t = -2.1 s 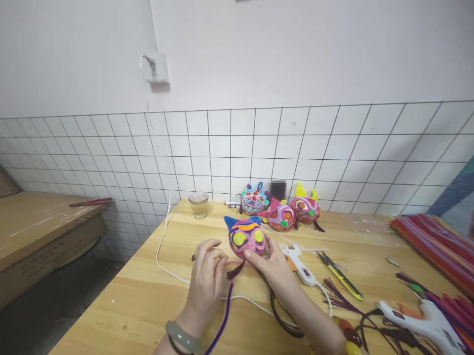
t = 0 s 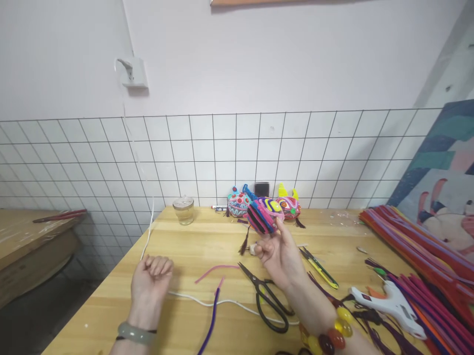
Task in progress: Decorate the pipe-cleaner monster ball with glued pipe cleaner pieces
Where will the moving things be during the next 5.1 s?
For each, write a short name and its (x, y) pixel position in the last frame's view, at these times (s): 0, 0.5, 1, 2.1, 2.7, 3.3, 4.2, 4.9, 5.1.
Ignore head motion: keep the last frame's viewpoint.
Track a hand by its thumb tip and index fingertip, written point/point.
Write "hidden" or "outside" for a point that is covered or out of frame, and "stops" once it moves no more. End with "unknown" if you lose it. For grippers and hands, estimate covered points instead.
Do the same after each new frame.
pink pipe-cleaner monster ball with blue ears: (264, 215) (284, 203) (224, 245) (416, 177) (240, 230) (203, 256) (206, 258) (218, 267) (219, 265)
left hand: (155, 255)/(147, 266) (148, 246)/(142, 256) (191, 249)/(214, 240) (121, 254)/(127, 260) (193, 246)/(193, 236) (185, 246)/(207, 241) (194, 255)/(210, 244) (208, 270)/(222, 250) (199, 256)/(223, 250)
right hand: (277, 217)/(267, 218) (298, 207)/(287, 207) (231, 252)/(230, 253) (464, 193)/(419, 175) (251, 233)/(240, 229) (222, 259)/(219, 250) (232, 263)/(241, 279) (229, 256)/(226, 248) (230, 256)/(227, 248)

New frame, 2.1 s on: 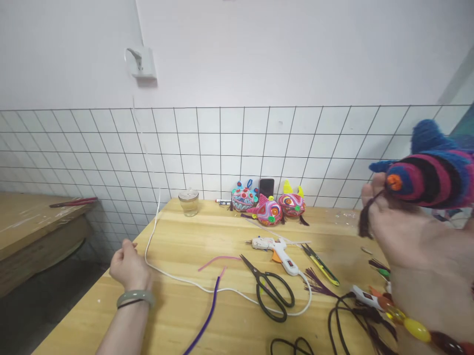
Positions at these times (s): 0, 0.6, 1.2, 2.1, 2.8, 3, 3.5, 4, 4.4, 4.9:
pink pipe-cleaner monster ball with blue ears: (433, 176) (244, 222) (207, 245) (210, 247) (222, 256) (222, 254) (219, 256) (218, 251) (222, 243) (196, 237)
purple pipe cleaner: (210, 317) (210, 317) (210, 317) (210, 317) (210, 317) (210, 317) (210, 317) (210, 317) (210, 317) (203, 325)
left hand: (130, 239)/(136, 245) (198, 235)/(198, 226) (190, 235)/(212, 232) (199, 243)/(214, 235) (211, 258)/(225, 241) (204, 245)/(226, 241) (212, 256)/(221, 243) (208, 243)/(221, 239) (211, 239)/(224, 239) (192, 232)/(199, 231)
right hand: outside/(437, 173) (255, 225)/(244, 221) (226, 249)/(223, 241) (235, 253)/(243, 269) (233, 247)/(230, 239) (233, 247)/(230, 240) (227, 263)/(225, 242) (227, 267)/(224, 237) (226, 259)/(229, 230) (221, 285)/(211, 290)

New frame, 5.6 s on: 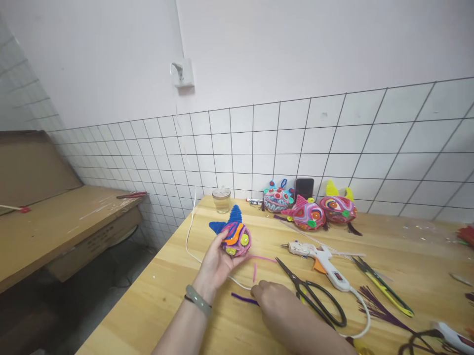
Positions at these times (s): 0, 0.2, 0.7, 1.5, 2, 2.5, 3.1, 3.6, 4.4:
pink pipe-cleaner monster ball with blue ears: (235, 238) (235, 241) (245, 244) (247, 247) (247, 249) (253, 252) (256, 255) stops
purple pipe cleaner: (253, 302) (252, 297) (277, 253) (298, 253) (298, 255) (296, 259) (293, 259) (291, 260) (290, 261)
left hand: (229, 230)/(237, 229) (230, 230)/(237, 231) (236, 231)/(249, 236) (240, 234)/(255, 239) (242, 234)/(256, 241) (247, 240)/(257, 241) (254, 247)/(260, 243) (259, 249)/(261, 242) (265, 255)/(259, 241)
right hand: (272, 304)/(254, 305) (271, 297)/(255, 308) (280, 251)/(276, 261) (283, 247)/(281, 254) (280, 251)/(276, 255) (279, 254)/(276, 259) (274, 257)/(270, 263) (276, 259)/(270, 265) (275, 261)/(271, 267)

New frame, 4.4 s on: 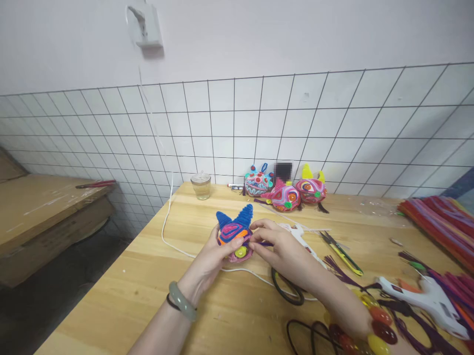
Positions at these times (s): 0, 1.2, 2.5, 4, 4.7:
pink pipe-cleaner monster ball with blue ears: (235, 240) (232, 237) (229, 233) stops
purple pipe cleaner: (267, 244) (261, 248) (245, 239) (262, 248) (260, 250)
left hand: (243, 238)/(238, 225) (241, 232)/(233, 224) (233, 228)/(233, 225) (231, 229)/(234, 224) (232, 232)/(230, 226)
right hand: (253, 244)/(248, 250) (248, 241)/(246, 245) (244, 240)/(237, 241) (249, 240)/(236, 234) (247, 241)/(239, 237)

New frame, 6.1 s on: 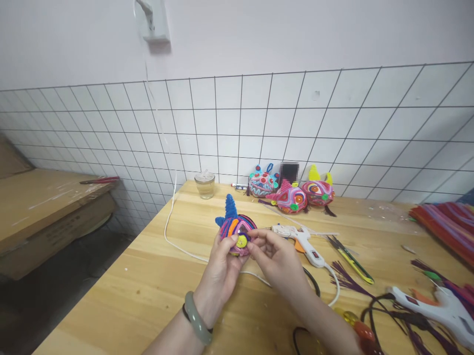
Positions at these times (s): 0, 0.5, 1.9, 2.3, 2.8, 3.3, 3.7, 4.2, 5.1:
pink pipe-cleaner monster ball with blue ears: (238, 234) (238, 231) (206, 214) (212, 216) stops
purple pipe cleaner: (252, 240) (274, 281) (231, 301) stops
white hot glue gun with long glue stick: (302, 237) (302, 237) (301, 237) (297, 229) (297, 221) (281, 233) stops
left hand: (239, 235)/(236, 228) (240, 234)/(236, 221) (195, 211)/(204, 207) (205, 214)/(211, 209) (210, 221)/(210, 208) (212, 223)/(212, 207) (213, 223)/(212, 206) (214, 223)/(213, 209) (216, 223)/(214, 210)
right hand: (248, 244)/(246, 236) (246, 241)/(250, 235) (303, 246)/(314, 249) (293, 238)/(303, 243) (282, 237)/(282, 243) (263, 249)/(265, 258) stops

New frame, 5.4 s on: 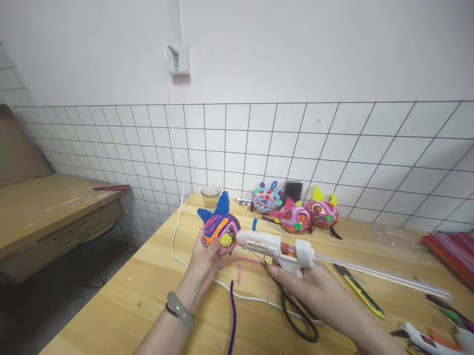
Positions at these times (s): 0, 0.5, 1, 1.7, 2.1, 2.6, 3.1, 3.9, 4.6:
left hand: (220, 236)/(220, 223) (221, 235)/(220, 223) (217, 233)/(219, 222) (215, 233)/(221, 223) (214, 232)/(223, 223) (213, 231)/(223, 224) stops
right hand: (269, 264)/(278, 281) (269, 263)/(269, 274) (270, 264)/(263, 265) (270, 263)/(271, 272) (270, 262)/(271, 273) (269, 263)/(261, 266) (270, 264)/(271, 276) (269, 264)/(266, 273) (271, 263)/(277, 276)

